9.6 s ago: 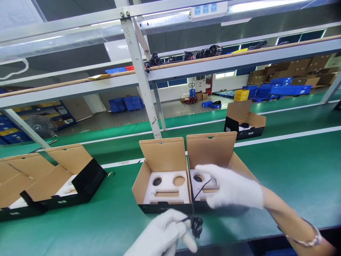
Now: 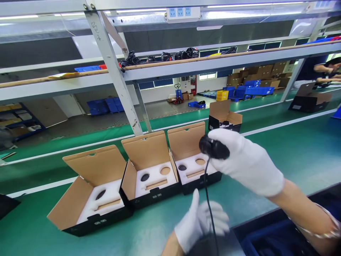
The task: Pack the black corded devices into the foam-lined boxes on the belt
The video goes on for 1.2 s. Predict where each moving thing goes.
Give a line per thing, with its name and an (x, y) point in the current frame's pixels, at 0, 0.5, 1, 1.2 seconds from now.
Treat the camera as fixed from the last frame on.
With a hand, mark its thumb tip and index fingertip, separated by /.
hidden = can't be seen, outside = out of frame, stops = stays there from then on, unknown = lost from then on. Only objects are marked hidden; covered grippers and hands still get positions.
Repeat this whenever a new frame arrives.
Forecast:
black corded device: (213, 148) (197, 158) (179, 172) (194, 151)
right hand: (211, 153)/(208, 139) (193, 157)/(197, 157) (178, 177)/(171, 168) (188, 150)/(189, 145)

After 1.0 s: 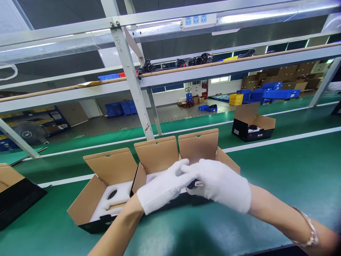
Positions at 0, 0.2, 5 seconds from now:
black corded device: (193, 183) (208, 160) (203, 163)
left hand: (184, 173)/(182, 162) (187, 157)/(190, 154) unknown
right hand: (191, 188)/(183, 178) (203, 160)/(203, 154) outside

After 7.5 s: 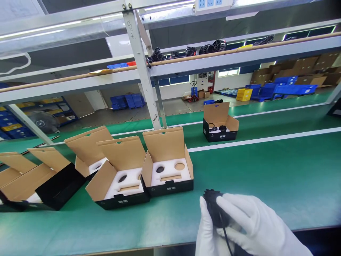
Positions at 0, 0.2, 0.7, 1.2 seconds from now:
black corded device: (216, 208) (216, 210) (211, 218) (234, 231)
left hand: (200, 199)/(217, 195) (199, 201)/(217, 197) (192, 210)/(224, 212) (223, 232)/(213, 215)
right hand: (227, 225)/(217, 199) (229, 230)/(218, 210) (244, 212)/(237, 203) (245, 254)/(222, 204)

